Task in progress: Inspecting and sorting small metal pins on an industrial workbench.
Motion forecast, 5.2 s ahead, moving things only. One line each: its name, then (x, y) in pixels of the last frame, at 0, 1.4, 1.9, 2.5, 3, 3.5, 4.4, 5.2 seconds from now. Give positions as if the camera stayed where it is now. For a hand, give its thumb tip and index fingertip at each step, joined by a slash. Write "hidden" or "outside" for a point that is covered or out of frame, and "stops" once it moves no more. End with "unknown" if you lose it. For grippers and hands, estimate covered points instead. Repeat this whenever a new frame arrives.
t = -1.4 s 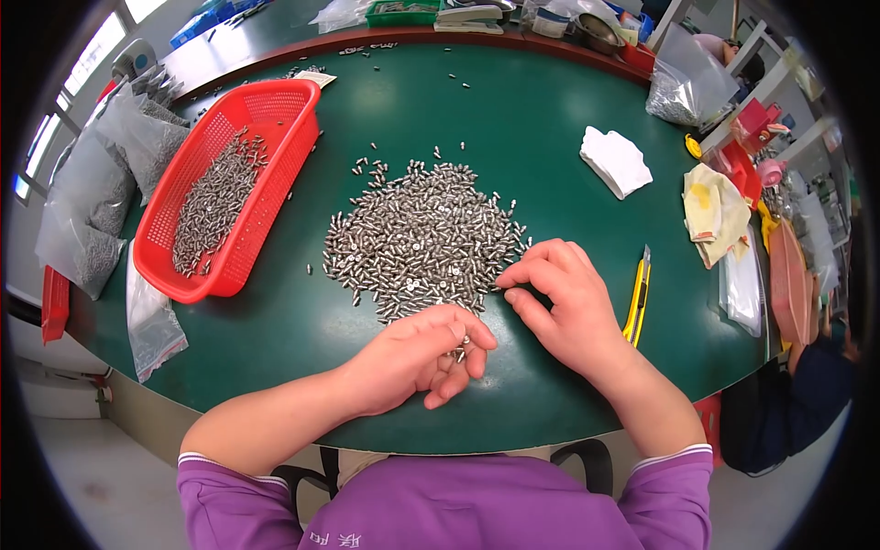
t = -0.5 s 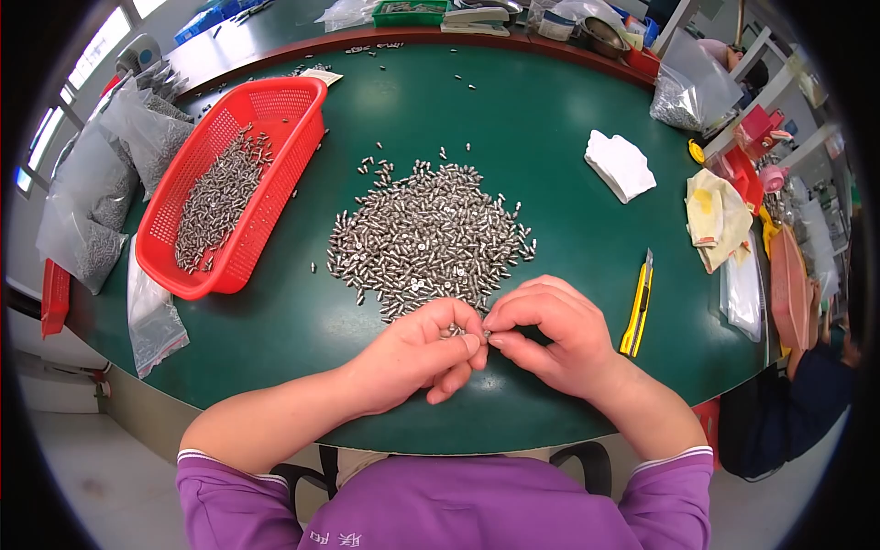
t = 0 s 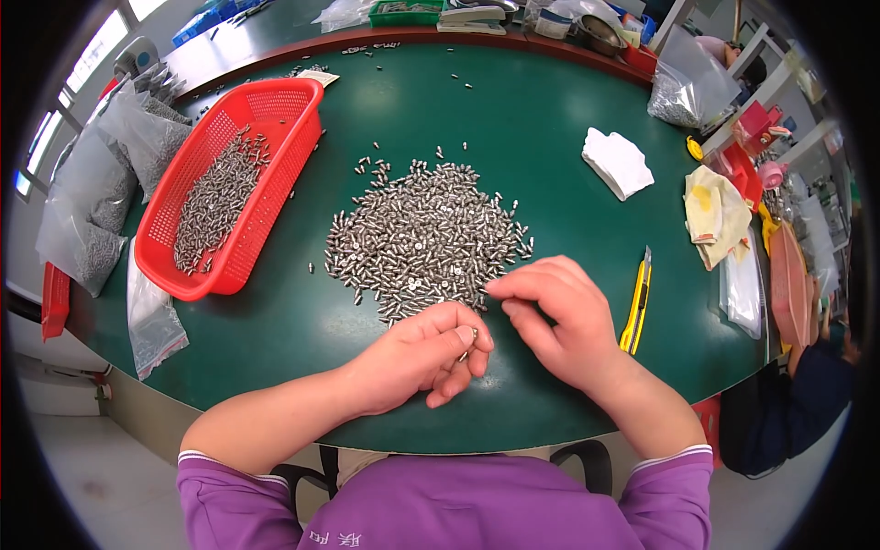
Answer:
handful of small metal pins: (463, 353) (450, 334) (449, 334) (450, 333) (446, 332) (452, 328) (431, 342) (449, 337)
left hand: (471, 330)/(483, 343) (479, 336)/(476, 340) (474, 332)/(475, 340) (475, 339)/(474, 347) (473, 337)/(475, 344) (481, 335)/(483, 336) (449, 317)/(470, 314) (482, 344)/(483, 338)
right hand: (510, 306)/(498, 287) (490, 338)/(489, 314) (493, 339)/(493, 296) (559, 262)/(553, 242) (529, 280)/(528, 271) (500, 320)/(489, 305) (505, 313)/(502, 299) (492, 340)/(486, 330)

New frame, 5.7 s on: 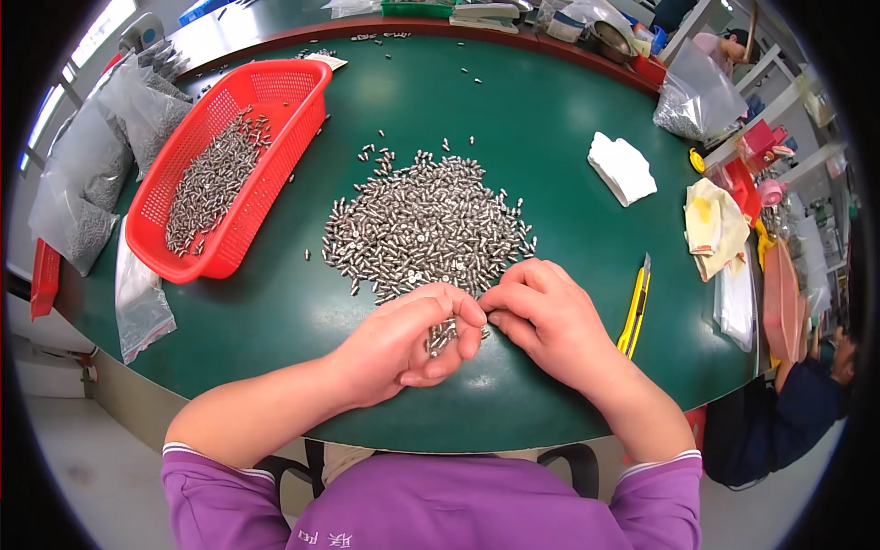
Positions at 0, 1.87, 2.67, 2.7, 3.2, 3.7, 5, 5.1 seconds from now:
handful of small metal pins: (440, 337) (437, 352) (444, 356) (445, 355) (434, 338) (446, 327) (437, 344) (439, 347)
left hand: (446, 304)/(476, 321) (460, 316)/(473, 323) (465, 319)/(480, 338) (463, 317)/(480, 338) (449, 296)/(467, 317) (477, 331)/(477, 336) (458, 303)/(472, 323) (460, 306)/(473, 323)
right hand: (501, 318)/(492, 306) (500, 331)/(501, 322) (503, 320)/(496, 309) (502, 322)/(495, 310) (498, 332)/(495, 318) (494, 338)/(496, 316) (509, 312)/(507, 300) (507, 315)/(505, 302)

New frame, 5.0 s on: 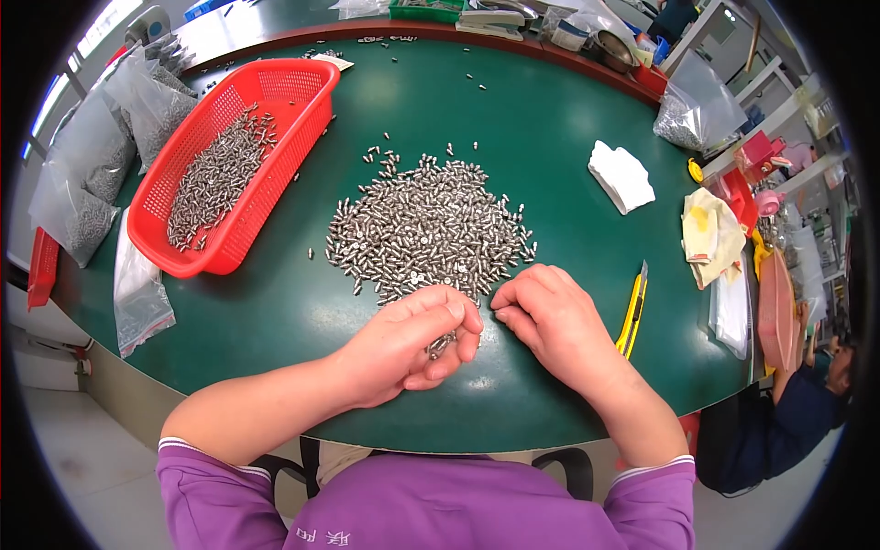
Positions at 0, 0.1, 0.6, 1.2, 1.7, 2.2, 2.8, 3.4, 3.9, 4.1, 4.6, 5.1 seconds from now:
yellow utility knife: (634, 313) (634, 313) (634, 313) (634, 313) (634, 313) (634, 313) (634, 313) (634, 313) (634, 313) (634, 313) (619, 365) (597, 420)
handful of small metal pins: (439, 345) (440, 348) (450, 333) (440, 363) (444, 361) (445, 330) hidden hidden hidden hidden hidden hidden
left hand: (460, 305)/(473, 325) (461, 308)/(474, 325) (481, 339)/(480, 338) (471, 319)/(478, 342) (469, 317)/(477, 341) (475, 339)/(474, 338) (205, 165)/(199, 148) (453, 328)/(445, 311) (455, 380)/(454, 377) (460, 399)/(458, 392) (468, 401)/(468, 394) (468, 404)/(470, 400)
right hand: (508, 315)/(507, 304) (506, 318)/(505, 306) (494, 337)/(497, 307) (503, 323)/(496, 304) (496, 337)/(491, 324) (489, 342)/(491, 328) (483, 304)/(486, 291) (483, 343)/(493, 326) (513, 329)/(513, 300) (617, 316)/(634, 289) (624, 398)/(643, 363) (604, 449)/(621, 436)

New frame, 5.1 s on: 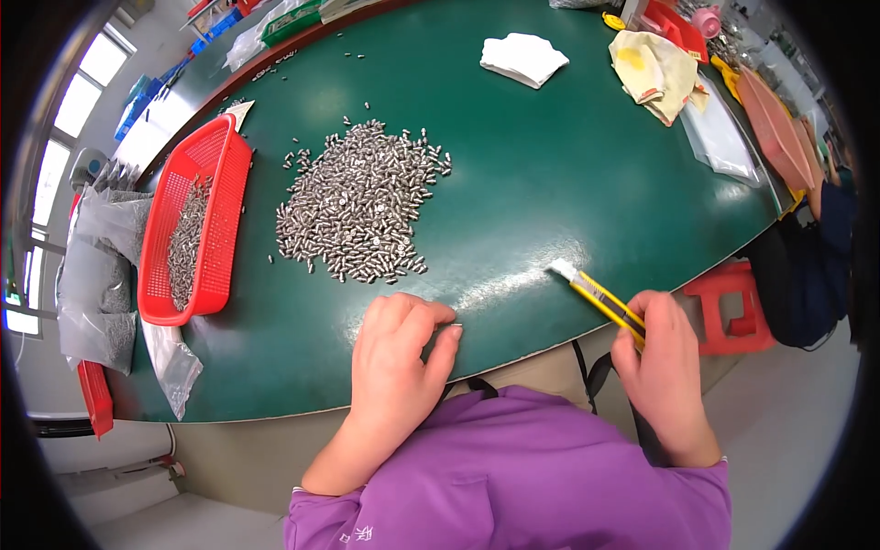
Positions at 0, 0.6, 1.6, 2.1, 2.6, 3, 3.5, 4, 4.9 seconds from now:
yellow utility knife: (606, 302) (504, 344) (498, 349) (498, 348) (576, 313) (622, 198) (604, 166) stops
small metal pin: (455, 323) (458, 326) (458, 327) (458, 327) (437, 326) (417, 336) (403, 265) (367, 212) hidden
right hand: (629, 333)/(640, 311) (550, 389)/(517, 346) (544, 400)/(512, 353) (549, 396)/(511, 349) (587, 353)/(586, 286) (646, 245)/(634, 192) (436, 273)/(423, 255) (394, 202)/(390, 195) (444, 201)/(441, 191)

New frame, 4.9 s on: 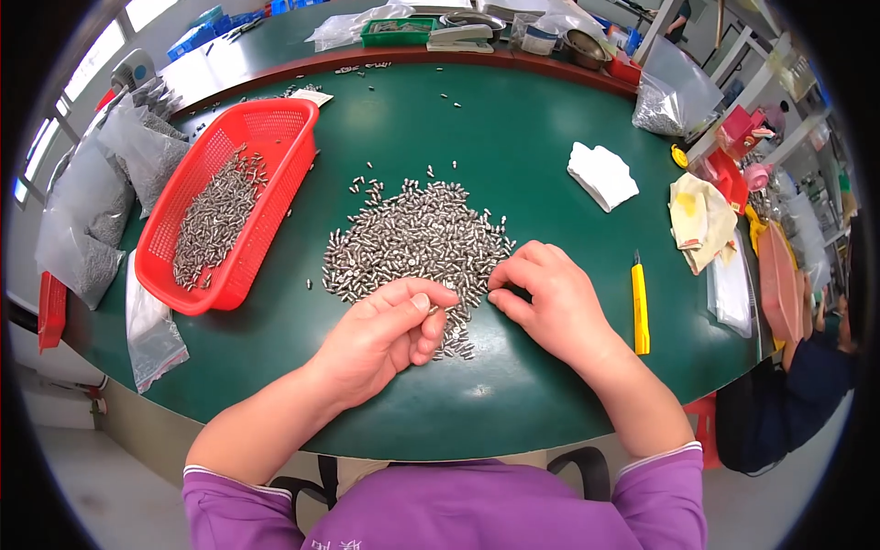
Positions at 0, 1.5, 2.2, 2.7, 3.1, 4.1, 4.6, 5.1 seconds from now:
small metal pin: hidden (498, 278) (466, 327) (453, 327) hidden hidden hidden hidden
left hand: (424, 297)/(450, 300) (434, 329)/(465, 331) (446, 327)/(456, 328) (447, 323)/(463, 336) (436, 321)/(464, 329) (454, 332)/(459, 332) (441, 325)/(461, 339) (437, 320)/(460, 330)
right hand: (503, 294)/(506, 286) (513, 280)/(516, 271) (475, 332)/(475, 313) (498, 290)/(495, 274) (504, 291)/(504, 280) (473, 331)/(472, 315) (509, 296)/(504, 285) (502, 311)/(503, 301)

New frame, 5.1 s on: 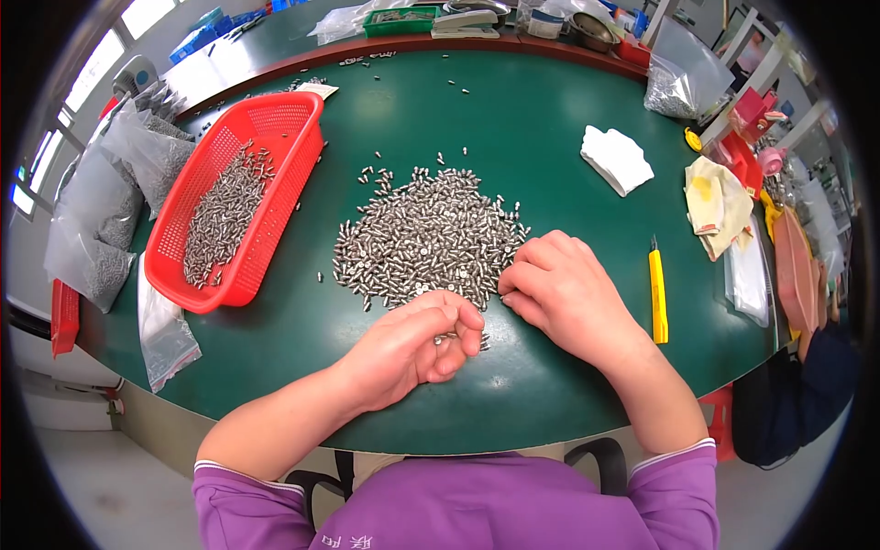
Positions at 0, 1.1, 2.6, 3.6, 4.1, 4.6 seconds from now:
handful of small metal pins: (441, 338) (445, 340) (450, 325) (449, 322) (448, 321) (446, 337)
left hand: (450, 310)/(474, 320) (456, 316)/(478, 329) (473, 326)/(480, 323) (457, 309)/(475, 319) (473, 326)/(472, 322) (452, 314)/(477, 326)
right hand: (517, 300)/(517, 289) (525, 271)/(520, 258) (488, 330)/(482, 305) (501, 307)/(503, 290) (486, 325)/(477, 296) (520, 286)/(512, 276)

